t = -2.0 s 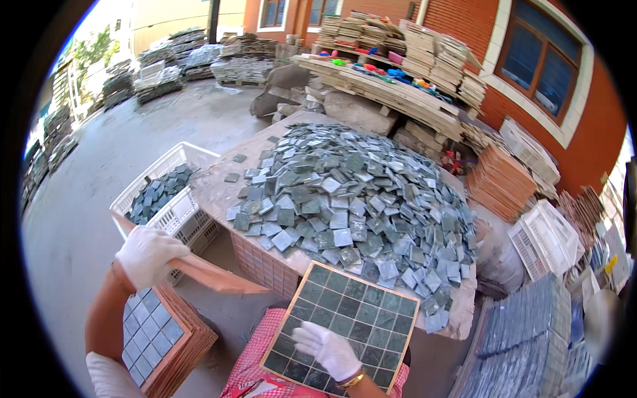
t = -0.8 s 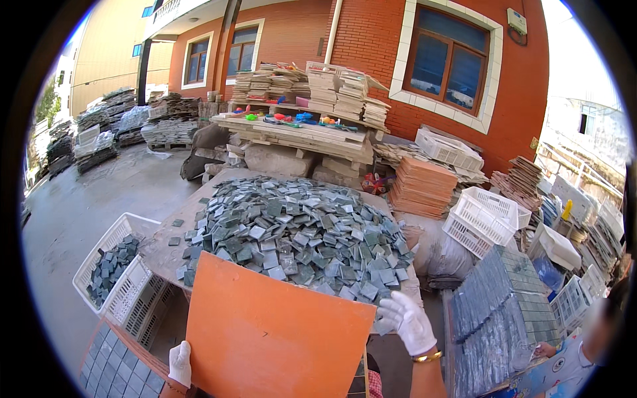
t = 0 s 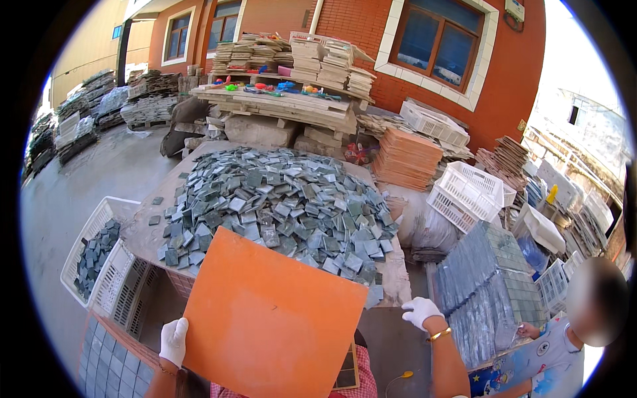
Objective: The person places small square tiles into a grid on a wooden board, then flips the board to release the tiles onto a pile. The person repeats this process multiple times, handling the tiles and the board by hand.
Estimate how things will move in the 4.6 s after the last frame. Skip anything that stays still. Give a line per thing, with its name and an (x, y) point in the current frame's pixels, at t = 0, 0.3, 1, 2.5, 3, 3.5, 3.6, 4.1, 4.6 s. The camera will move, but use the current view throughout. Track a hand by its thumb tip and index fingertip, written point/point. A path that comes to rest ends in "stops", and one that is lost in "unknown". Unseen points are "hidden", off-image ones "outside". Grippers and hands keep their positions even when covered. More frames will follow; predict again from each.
orange tile tray: (274, 313) (268, 330) (291, 333) (289, 347) hidden hidden hidden hidden hidden
yellow grid tray: (347, 368) (347, 368) hidden (280, 323) (279, 332) (276, 329) (277, 330) (277, 327) (284, 329)
left hand: (184, 318)/(187, 335) (194, 326)/(200, 338) (229, 351)/(219, 359) (215, 320)/(220, 306) (225, 337)/(231, 325) (248, 288)/(246, 272) (251, 288)/(249, 274) (242, 292)/(242, 275) (233, 347)/(227, 328)
right hand: (399, 313)/(401, 308) (327, 371)/(327, 365) (346, 343)/(357, 346) (352, 318)/(348, 302) (345, 333)/(339, 321) (333, 287)/(336, 278) (334, 288)/(338, 279) (331, 300)/(336, 281) (344, 352)/(354, 331)

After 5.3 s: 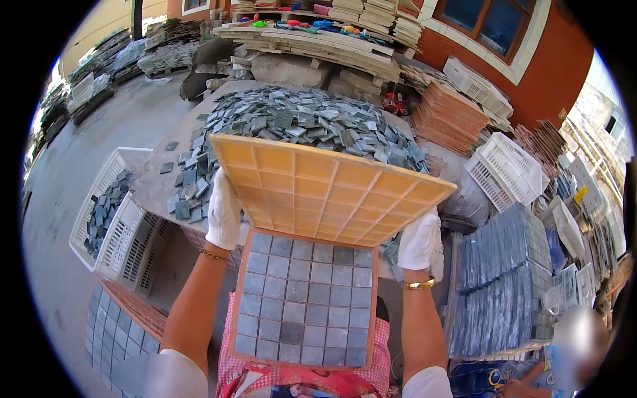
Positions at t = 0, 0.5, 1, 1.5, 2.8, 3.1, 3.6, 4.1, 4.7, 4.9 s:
yellow grid tray: (323, 191) (330, 149) (325, 156) stops
left hand: (221, 184)/(235, 168) (268, 169)/(272, 164) (309, 321)/(309, 284) (306, 303)/(307, 271) (262, 341)/(249, 308) (274, 356)/(260, 322) (279, 321)/(269, 290) (234, 320)/(227, 298) (239, 315)/(233, 294) (244, 315)/(239, 293)
right hand: (426, 222)/(427, 202) (379, 200)/(386, 189) (345, 291)/(368, 259) (310, 304)/(317, 274) (265, 351)/(268, 315) (351, 331)/(360, 308) (351, 349)/(357, 327) (354, 329)/(368, 312) (363, 329)/(367, 331) (369, 327)/(372, 330)

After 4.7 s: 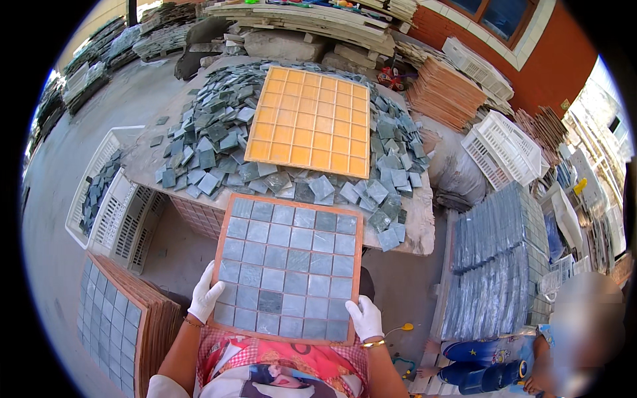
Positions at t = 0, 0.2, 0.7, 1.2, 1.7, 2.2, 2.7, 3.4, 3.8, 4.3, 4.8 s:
small gray-green square tile: (320, 286) (323, 284) (326, 284) (323, 291) (304, 319) (296, 317) (298, 321) (307, 332) (328, 289) (320, 287) (317, 287)
left hand: (222, 283)/(218, 262) (227, 283)/(224, 261) (233, 281)/(226, 261) (233, 293)/(228, 272) (289, 321)/(306, 309) (283, 318)/(299, 306) (282, 314)/(305, 312) (290, 327)/(307, 318) (285, 323)/(297, 314) (290, 330)/(297, 316) (314, 304)/(315, 268)
right hand: (350, 301)/(355, 305) (355, 299)/(359, 303) (338, 291)/(338, 279) (331, 299)/(328, 290) (310, 346)/(301, 337) (320, 330)/(323, 315) (306, 339)/(300, 324) (315, 334)/(314, 316) (330, 301)/(331, 294) (325, 290)/(326, 284) (367, 294)/(369, 288)

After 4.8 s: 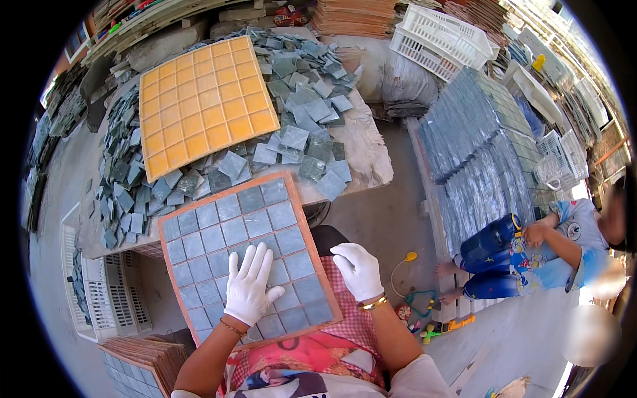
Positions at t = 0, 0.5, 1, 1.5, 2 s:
orange tile tray: (245, 264) (245, 263) (246, 260) (182, 299) (150, 397)
small gray-green square tile: (279, 273) (285, 269) (291, 265) (219, 296) (143, 379)
left hand: (285, 291)/(267, 253) (297, 319)/(280, 279) (194, 300)/(197, 294) (172, 353)/(178, 345) outside
right hand: (336, 256)/(336, 249) (319, 274)/(323, 264) (337, 276)/(340, 266) (288, 276)/(294, 259) (141, 357)/(148, 348)

